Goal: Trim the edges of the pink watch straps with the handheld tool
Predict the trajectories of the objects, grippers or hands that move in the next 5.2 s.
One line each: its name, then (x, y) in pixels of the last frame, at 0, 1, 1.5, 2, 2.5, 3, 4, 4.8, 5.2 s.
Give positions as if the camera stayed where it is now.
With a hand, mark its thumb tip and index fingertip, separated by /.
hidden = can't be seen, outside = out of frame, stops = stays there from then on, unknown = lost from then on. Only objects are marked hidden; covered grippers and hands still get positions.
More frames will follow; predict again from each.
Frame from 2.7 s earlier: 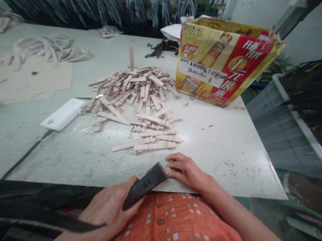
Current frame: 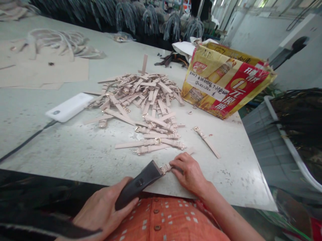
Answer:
black handheld electric trimmer: hidden (153, 174) (146, 175) (146, 170) (145, 171) (144, 171) (156, 164) (147, 161) (156, 159)
pink buckled strap: (172, 165) (174, 161) (174, 161) (178, 159) (175, 162) (174, 161) (179, 162) (169, 163) (176, 162)
right hand: (174, 169)/(168, 167) (178, 162)/(172, 165) (178, 164)/(170, 165) (187, 162)/(179, 156) (174, 166)/(172, 162) (172, 165)/(170, 161) (172, 165)/(173, 162) (172, 166)/(170, 164) (174, 168)/(173, 159)

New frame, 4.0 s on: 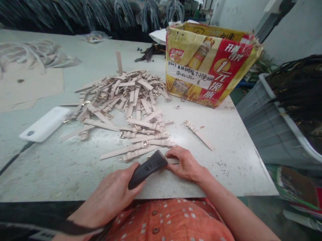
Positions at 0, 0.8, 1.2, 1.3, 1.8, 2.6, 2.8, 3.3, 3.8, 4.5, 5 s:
black handheld electric trimmer: (148, 168) (138, 167) (146, 163) (148, 161) (151, 160) (141, 163) (139, 163) (147, 168) (139, 168) (142, 169) (142, 173)
pink buckled strap: (171, 161) (162, 165) (168, 163) (169, 162) (169, 163) (169, 162) (165, 164) (169, 163) (162, 167) stops
left hand: (143, 178)/(142, 177) (134, 177)/(132, 173) (142, 175)/(145, 172) (143, 173)/(145, 172) (147, 171)/(149, 170) unknown
right hand: (166, 165)/(166, 162) (166, 166)/(163, 165) (169, 167)/(165, 160) (169, 168)/(165, 158) (169, 167)/(169, 160) (169, 167)/(170, 159) (168, 167)/(166, 159) (165, 167)/(163, 166) (169, 168)/(166, 165) (166, 171)/(167, 170) (167, 169)/(168, 173)

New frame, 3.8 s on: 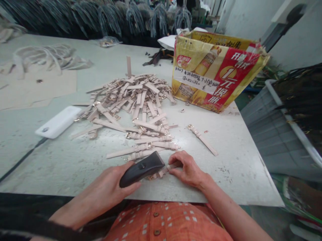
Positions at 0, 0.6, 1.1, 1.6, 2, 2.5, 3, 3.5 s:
black handheld electric trimmer: (142, 169) (146, 170) (145, 174) (144, 175) (134, 178) (137, 192) (147, 196) (155, 190)
pink buckled strap: (165, 169) (166, 171) (166, 171) (166, 172) (166, 175) (169, 184) (174, 185) (174, 184)
left hand: (140, 180)/(140, 177) (136, 180)/(140, 177) (133, 183)/(138, 178) (132, 185)/(136, 180) (124, 193)/(133, 183) (130, 208)/(131, 203) (138, 212)/(141, 205) (146, 206)/(146, 206)
right hand: (171, 171)/(169, 168) (168, 173)/(169, 172) (169, 171)/(170, 175) (171, 170)/(172, 175) (168, 171)/(169, 174) (174, 179)/(174, 186) (176, 181)/(176, 189) (176, 181)/(176, 189)

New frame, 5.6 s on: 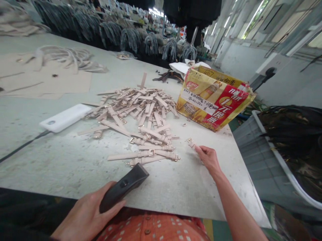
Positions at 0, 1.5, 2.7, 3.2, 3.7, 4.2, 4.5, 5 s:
black handheld electric trimmer: (125, 187) hidden (131, 190) (131, 190) (133, 190) (133, 189) (133, 188) (138, 186)
pink buckled strap: (165, 154) (158, 176) (156, 181) (155, 180) (157, 181) (157, 180) (161, 181) (165, 182)
right hand: (194, 145)/(196, 156) (163, 181)/(157, 174) (157, 183)/(155, 183) (156, 182)/(154, 185) (155, 182)/(157, 186) (156, 172)/(154, 175) (160, 184)/(156, 173) (163, 186)/(157, 182)

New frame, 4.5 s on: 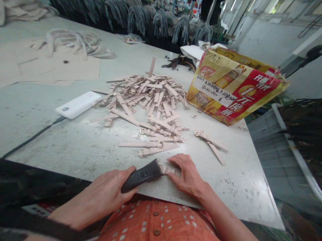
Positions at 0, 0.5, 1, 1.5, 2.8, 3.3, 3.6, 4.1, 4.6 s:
black handheld electric trimmer: (142, 175) (147, 174) (144, 174) (149, 171) (138, 181) (144, 179) (136, 182) (151, 177) (139, 176)
pink buckled strap: (169, 171) (173, 172) (172, 172) (173, 172) (167, 176) (170, 178) (166, 176) (173, 175) (169, 175)
left hand: (134, 186)/(135, 187) (138, 184)/(139, 182) (135, 184)/(136, 182) (143, 186)/(142, 175) (134, 193)/(130, 193) (140, 190)/(136, 191) (132, 195)/(127, 196) (145, 189)/(141, 190) (136, 188)/(132, 189)
right hand: (168, 174)/(164, 163) (170, 176)/(165, 171) (171, 176)/(167, 164) (169, 174)/(170, 169) (165, 173)/(167, 177) (169, 181)/(168, 182) (168, 179)/(167, 178) (169, 178)/(167, 171) (169, 178)/(166, 167)

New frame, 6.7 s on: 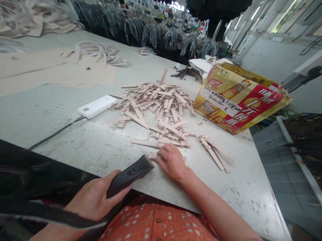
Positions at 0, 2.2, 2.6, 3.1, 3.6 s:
black handheld electric trimmer: hidden (142, 185) (147, 178) stops
pink buckled strap: (164, 159) (168, 173) (175, 173) (173, 175) (172, 176)
right hand: (156, 159)/(157, 159) (171, 177)/(162, 172) (169, 176)/(167, 171) (175, 177)/(168, 178) (170, 177)/(169, 180)

